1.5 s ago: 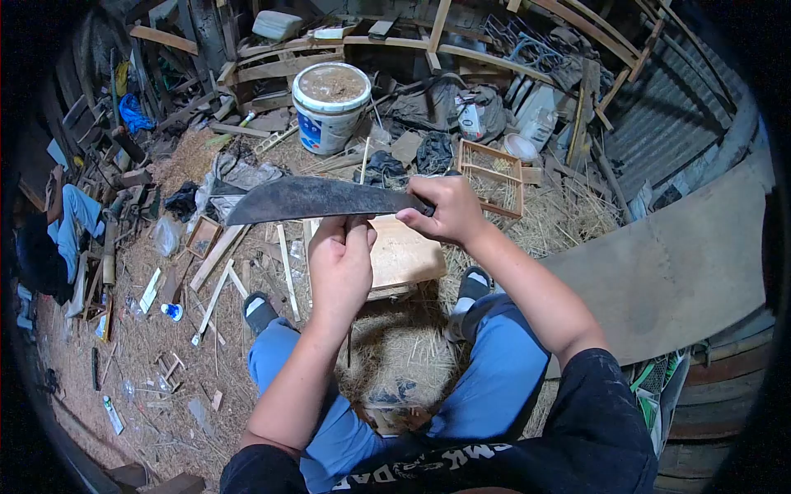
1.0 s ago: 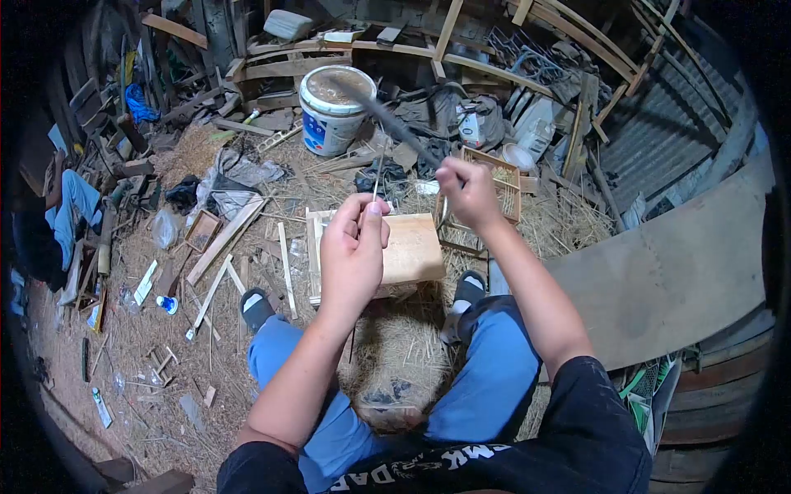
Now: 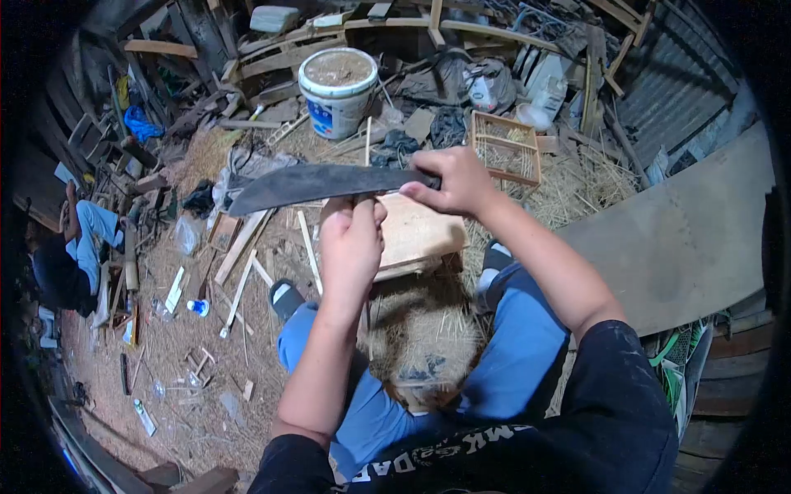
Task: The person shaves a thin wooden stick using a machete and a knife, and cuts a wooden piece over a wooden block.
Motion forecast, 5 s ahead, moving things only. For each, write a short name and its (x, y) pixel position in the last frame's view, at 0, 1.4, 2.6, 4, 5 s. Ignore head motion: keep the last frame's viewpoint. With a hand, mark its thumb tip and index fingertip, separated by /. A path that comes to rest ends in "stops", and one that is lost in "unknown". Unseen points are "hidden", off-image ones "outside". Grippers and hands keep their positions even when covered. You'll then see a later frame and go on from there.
machete with black handle: (346, 180) (342, 195) (328, 170) (325, 187) (335, 178)
thin wooden stick: (367, 222) (351, 275) (333, 266) (345, 262) (346, 255)
left hand: (364, 193)/(376, 202) (353, 212)/(357, 220) (326, 200)/(333, 206) (340, 199)/(348, 208) (342, 195)/(349, 207)
right hand: (403, 191)/(427, 177) (395, 205)/(427, 188) (375, 179)/(410, 165) (377, 199)/(410, 183) (386, 190)/(418, 177)

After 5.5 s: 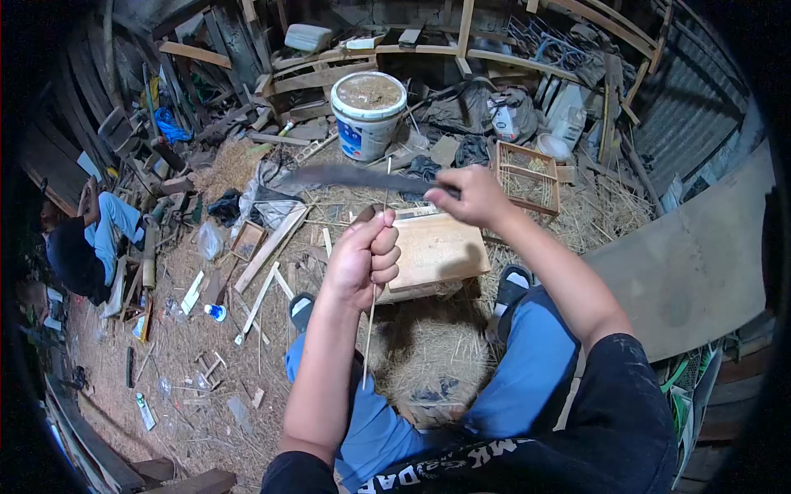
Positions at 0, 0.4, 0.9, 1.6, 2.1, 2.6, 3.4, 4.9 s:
machete with black handle: (383, 180) (410, 138) (410, 138) (448, 148) (436, 165) (491, 137) (408, 159) (413, 143)
thin wooden stick: (376, 266) (378, 269) (379, 261) (372, 208) (398, 200) (447, 193) (419, 164) (428, 182)
left hand: (382, 215)/(387, 220) (380, 212)/(388, 221) (381, 207)/(389, 218) (364, 184)/(367, 180) (398, 204)/(403, 198) (394, 199)/(426, 206) (402, 208)/(408, 220) (393, 234)/(401, 248)
right hand: (425, 197)/(446, 195) (443, 167)/(459, 178) (446, 165)/(458, 177) (464, 153)/(466, 194) (427, 180)/(425, 203) (471, 145)/(467, 154) (441, 181)/(452, 196) (427, 191)/(440, 199)

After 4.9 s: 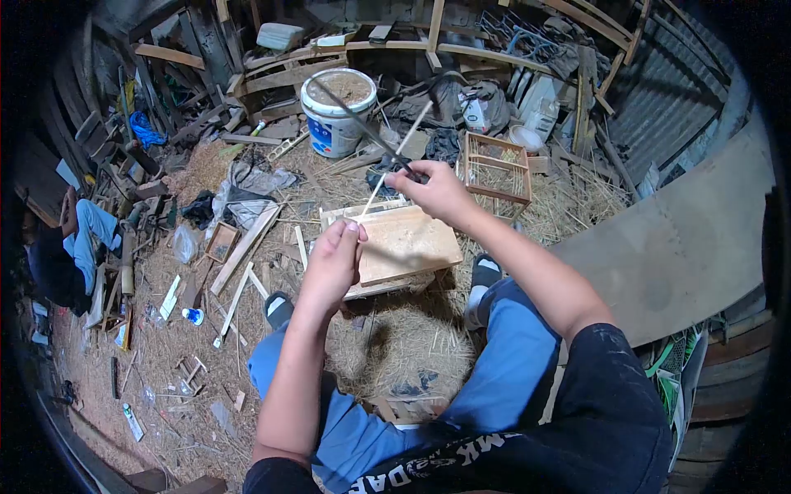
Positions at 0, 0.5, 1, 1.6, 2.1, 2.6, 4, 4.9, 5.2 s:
machete with black handle: (374, 133) (404, 125) (350, 182) (374, 175) (359, 210) (363, 164) (453, 124) (416, 112) (397, 111)
thin wooden stick: (389, 170) (392, 191) (368, 173) (366, 209) (363, 215) (352, 220) (353, 226) (376, 223) (367, 231)
left hand: (355, 223)/(364, 237) (367, 217)/(387, 227) (361, 201)/(371, 213) (366, 214)/(369, 220) (360, 223)/(364, 231) (349, 223)/(352, 225) (351, 233)/(354, 241) (370, 201)/(383, 208) (373, 194)/(382, 203)
right hand: (389, 180)/(403, 188) (394, 170)/(402, 181) (394, 202)/(419, 199) (410, 191)/(442, 186) (399, 214)/(431, 201) (404, 175)/(426, 186) (450, 139)/(450, 168) (395, 152)/(399, 155) (388, 156)/(391, 169)

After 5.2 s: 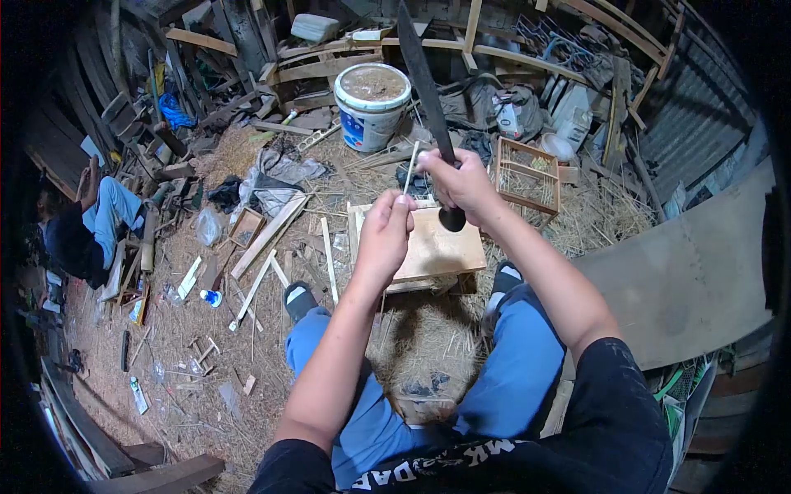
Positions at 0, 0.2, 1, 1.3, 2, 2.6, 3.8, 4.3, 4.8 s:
machete with black handle: (434, 114) (426, 140) (451, 108) (359, 203) (359, 208) (363, 210) (418, 148) (388, 195) (390, 195)
thin wooden stick: (395, 232) (386, 249) (370, 263) (366, 262) (368, 257) (374, 261) (378, 269) stops
left hand: (404, 195)/(413, 205) (394, 196)/(405, 207) (379, 207)/(383, 215) (374, 209)/(378, 219) (377, 217)/(380, 223) (382, 221)/(385, 227) (385, 213)/(390, 223) (384, 221)/(388, 228) (385, 224)/(392, 229)
right hand: (423, 158)/(424, 172) (435, 153)/(437, 183) (468, 137)/(474, 144) (406, 209)/(437, 198) (407, 215)/(441, 202) (411, 219)/(443, 211) (446, 181)/(473, 183) (432, 206)/(458, 199) (431, 206)/(453, 199)

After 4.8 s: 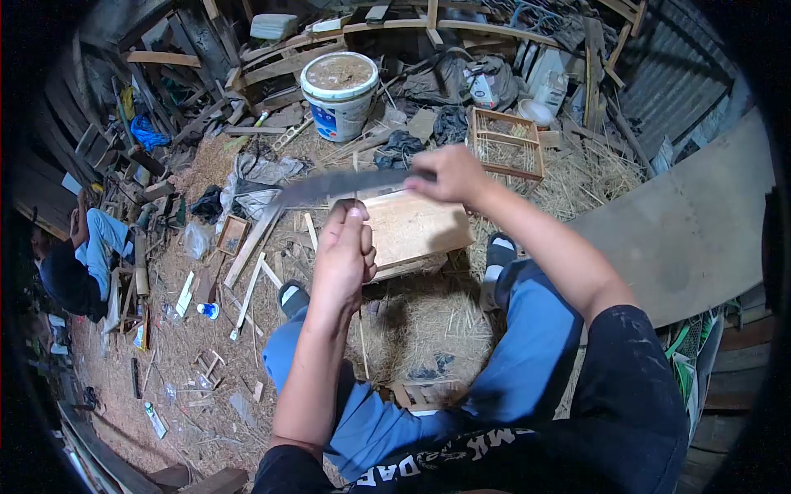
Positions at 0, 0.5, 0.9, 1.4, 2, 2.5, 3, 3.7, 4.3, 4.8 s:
machete with black handle: (361, 182) (380, 109) (319, 199) (379, 103) (382, 135) (394, 161) (454, 135) (420, 157) (434, 186) (439, 215)
thin wooden stick: (357, 259) (355, 246) (348, 247) (341, 258) (318, 202) (301, 179) (351, 179) (386, 228) (392, 221) (328, 183)
left hand: (356, 211)/(364, 215) (357, 211)/(366, 216) (344, 207)/(352, 204) (329, 197)/(340, 205) (305, 176)/(307, 169) (269, 179)/(270, 170) (288, 192)/(293, 187) (338, 251)/(343, 253) (340, 240)/(344, 244) (296, 205)/(301, 207)
right hand: (404, 187)/(427, 177) (411, 139)/(426, 172) (372, 206)/(403, 186) (407, 133)/(430, 144) (396, 137)/(401, 181) (391, 201)/(406, 200) (440, 164)/(450, 169) (428, 174)/(439, 179) (450, 197)/(450, 202) (440, 237)/(446, 224)

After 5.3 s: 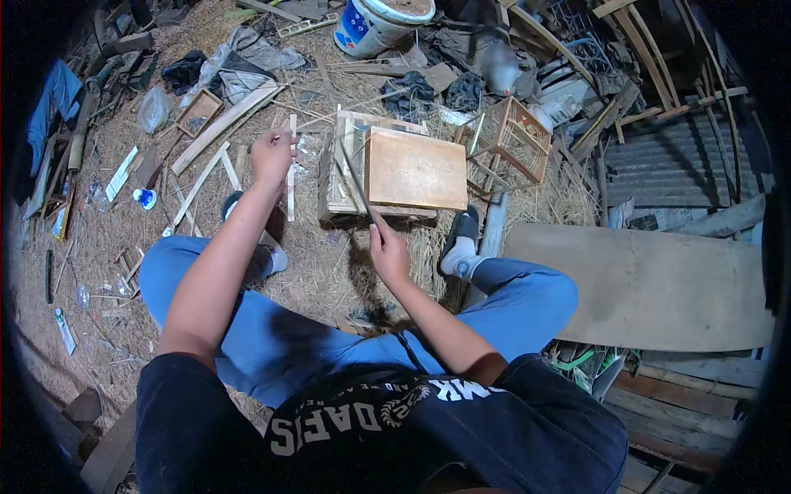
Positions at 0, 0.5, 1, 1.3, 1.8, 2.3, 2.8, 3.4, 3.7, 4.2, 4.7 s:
machete with black handle: (367, 204) (452, 198) (400, 196) (451, 208) (433, 212) (434, 215) (446, 210) (436, 204) (430, 201) (439, 211) (410, 201)
thin wooden stick: (340, 111) (352, 110) (360, 136) (376, 161) (393, 183) (395, 183) (400, 185) (401, 186) (407, 188) (411, 187) (417, 190)
left hand: (289, 131)/(292, 134) (286, 133)/(290, 140) (308, 142)/(310, 145) (322, 151)/(323, 154) (344, 176)/(343, 181) (351, 178)/(345, 182) (353, 182)/(349, 186) (356, 183)/(350, 188) (358, 183)/(354, 189) (365, 184)/(363, 190) (367, 184)/(362, 190)
right hand: (375, 227)/(375, 210) (447, 215)/(453, 204) (404, 218)/(407, 206) (448, 221)/(445, 216) (432, 225)/(425, 224) (433, 222)/(426, 228) (446, 214)/(438, 231) (436, 209)/(429, 224) (432, 211)/(425, 223) (435, 214)/(427, 226) (417, 213)/(410, 224)

